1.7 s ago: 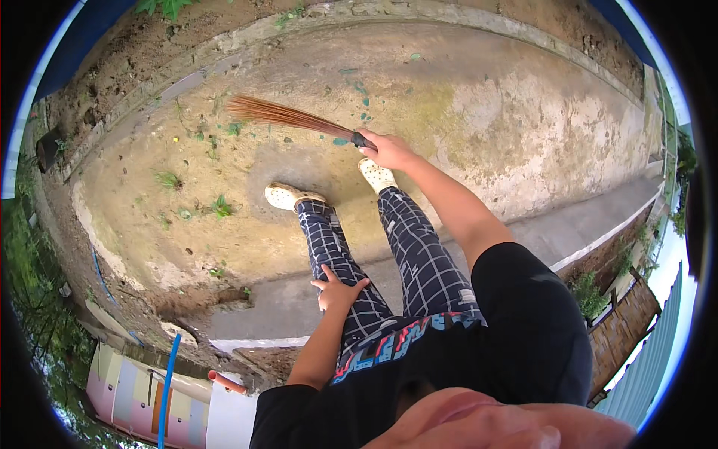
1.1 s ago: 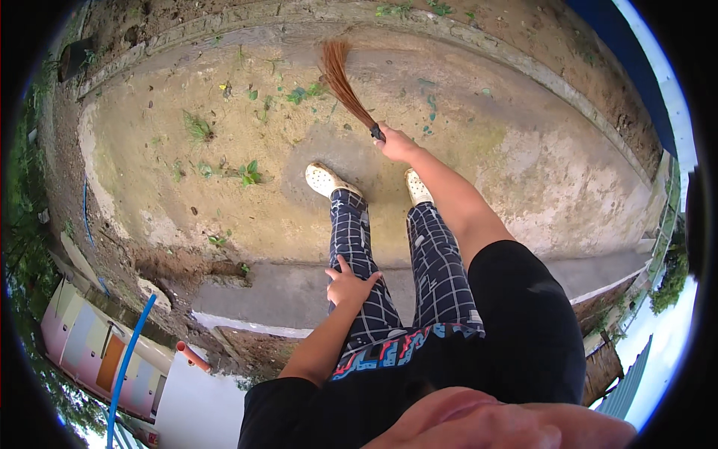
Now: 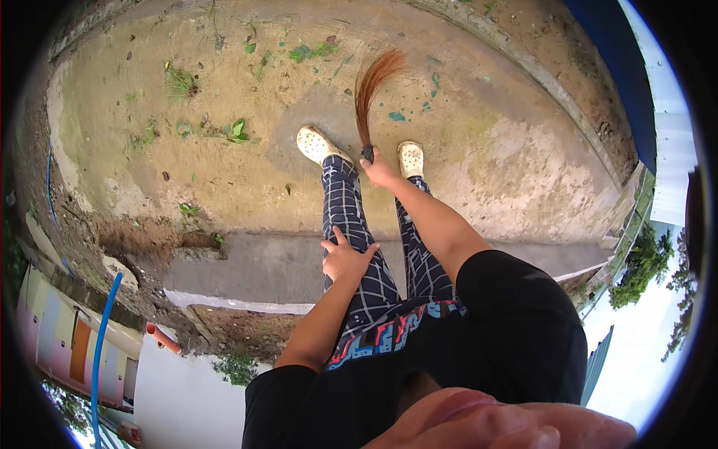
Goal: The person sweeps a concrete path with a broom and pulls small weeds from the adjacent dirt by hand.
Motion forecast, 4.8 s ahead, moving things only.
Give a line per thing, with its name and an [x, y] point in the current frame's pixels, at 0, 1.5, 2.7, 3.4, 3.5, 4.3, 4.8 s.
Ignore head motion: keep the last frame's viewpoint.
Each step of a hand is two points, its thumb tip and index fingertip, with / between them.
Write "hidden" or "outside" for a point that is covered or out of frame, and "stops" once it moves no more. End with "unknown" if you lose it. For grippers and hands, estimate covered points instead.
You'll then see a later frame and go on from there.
brown stick broom: [363, 104] [233, 111] [168, 17] [86, 90] [94, 81] [115, 119] [98, 116]
left hand: [376, 247]/[332, 228] [358, 230]/[316, 221] [306, 155]/[273, 180] [209, 124]/[211, 151] [202, 121]/[210, 150] [179, 71]/[201, 114] [254, 28]/[312, 84]
right hand: [367, 159]/[373, 152] [251, 152]/[258, 144] [202, 35]/[211, 32] [98, 91]/[101, 90] [104, 86]/[107, 87] [105, 77]/[116, 66] [107, 90]/[106, 89]

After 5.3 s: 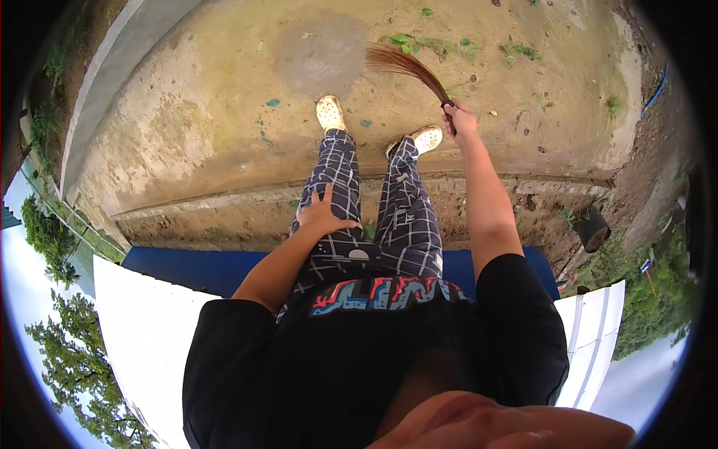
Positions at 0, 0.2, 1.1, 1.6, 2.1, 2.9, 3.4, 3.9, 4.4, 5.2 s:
brown stick broom: [420, 73] [514, 83] [319, 43] [321, 51] [378, 78] [395, 86] [329, 53] outside outside [479, 20]
left hand: [354, 228]/[325, 186] [349, 227]/[321, 186] [336, 222]/[315, 187] [331, 213]/[312, 178] [342, 204]/[320, 165] [366, 165]/[335, 127] [390, 164]/[357, 111] [377, 122]/[342, 82] [401, 111]/[361, 72] [433, 82]/[402, 47]
right hand: [446, 108]/[445, 102] [488, 105]/[498, 98] [331, 80]/[344, 65] [309, 100]/[329, 84] [407, 119]/[416, 110] [439, 125]/[443, 116] [353, 79]/[357, 71] [389, 7]/[394, 5] [512, 14]/[514, 15] [492, 50]/[485, 48]

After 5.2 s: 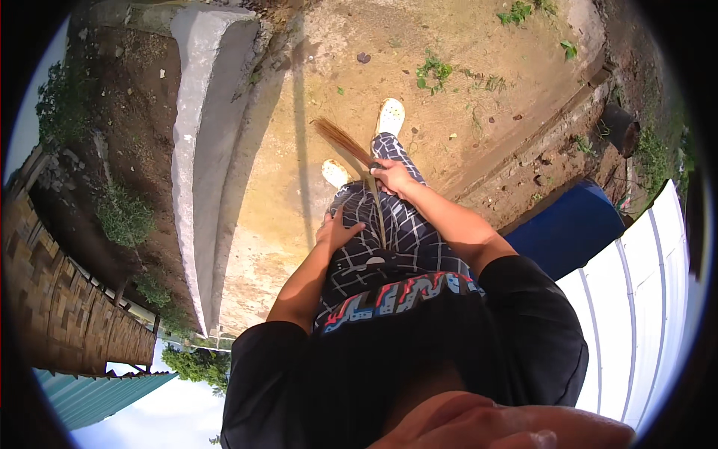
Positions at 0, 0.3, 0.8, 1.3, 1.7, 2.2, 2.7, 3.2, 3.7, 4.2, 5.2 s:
brown stick broom: [351, 146] [469, 64] [517, 86] [487, 4] outside outside outside outside [574, 55] [549, 27] [521, 3]
left hand: [364, 228]/[338, 207] [362, 225]/[334, 201] [365, 187]/[334, 148] [330, 150]/[305, 107] [323, 119]/[304, 81] [330, 84]/[305, 52] [396, 58]/[358, 27] [450, 10]/outside outside outside outside
right hand: [376, 165]/[376, 154] [468, 112]/[473, 103] [494, 129]/[503, 122] [460, 34]/[472, 34] outside [468, 11]/[470, 12] outside [566, 14]/[558, 14] [556, 61]/[549, 65] [536, 10]/[529, 6] outside

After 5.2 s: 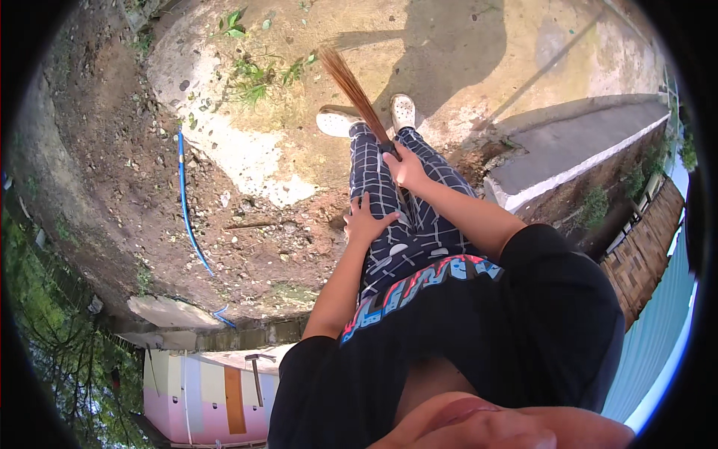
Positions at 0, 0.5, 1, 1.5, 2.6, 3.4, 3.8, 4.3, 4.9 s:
brown stick broom: [359, 101] [274, 116] [450, 63] [518, 53] [298, 7] [222, 3] [312, 21] outside [128, 60]
left hand: [399, 217]/[365, 193] [391, 217]/[359, 195] [392, 191]/[350, 181] [422, 166]/[371, 149] [400, 149]/[348, 122] [377, 131]/[327, 120] [357, 122]/[317, 121] [339, 92]/[304, 107] [331, 18]/[301, 59]
right hand: [386, 152]/[388, 147] [327, 137]/[326, 118] [446, 80]/[445, 88] [494, 57]/[491, 64] [352, 27]/[348, 20] [269, 11]/[278, 6] [313, 47]/[320, 54] [237, 7]/[241, 13] [142, 44]/[151, 41]

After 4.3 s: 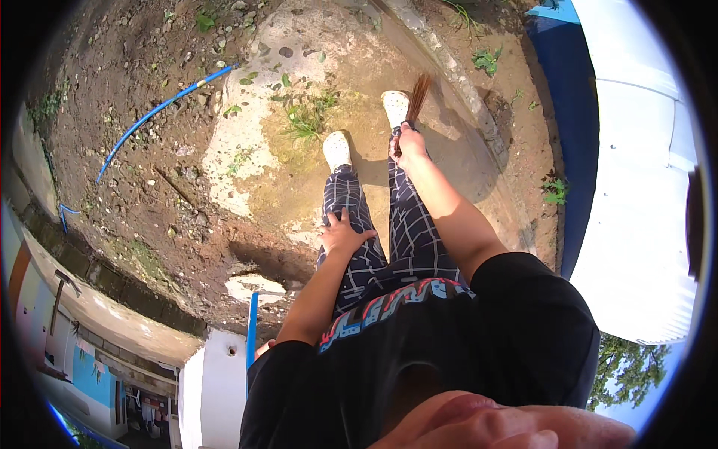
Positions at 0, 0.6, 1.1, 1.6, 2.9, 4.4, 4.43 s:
brown stick broom: [414, 106] [336, 15] [307, 73] [312, 64] [295, 102] [241, 26] [243, 12]
left hand: [374, 236]/[342, 208] [416, 211]/[377, 194] [431, 194]/[394, 189] [451, 203]/[424, 206] [436, 205]/[391, 206] [372, 211]/[343, 206] [372, 208]/[343, 205]
right hand: [400, 121]/[395, 128] [358, 34]/[360, 43] [354, 113]/[360, 109] [354, 61]/[350, 49] [347, 114]/[339, 95] [265, 23]/[267, 17] [265, 15]/[269, 6]

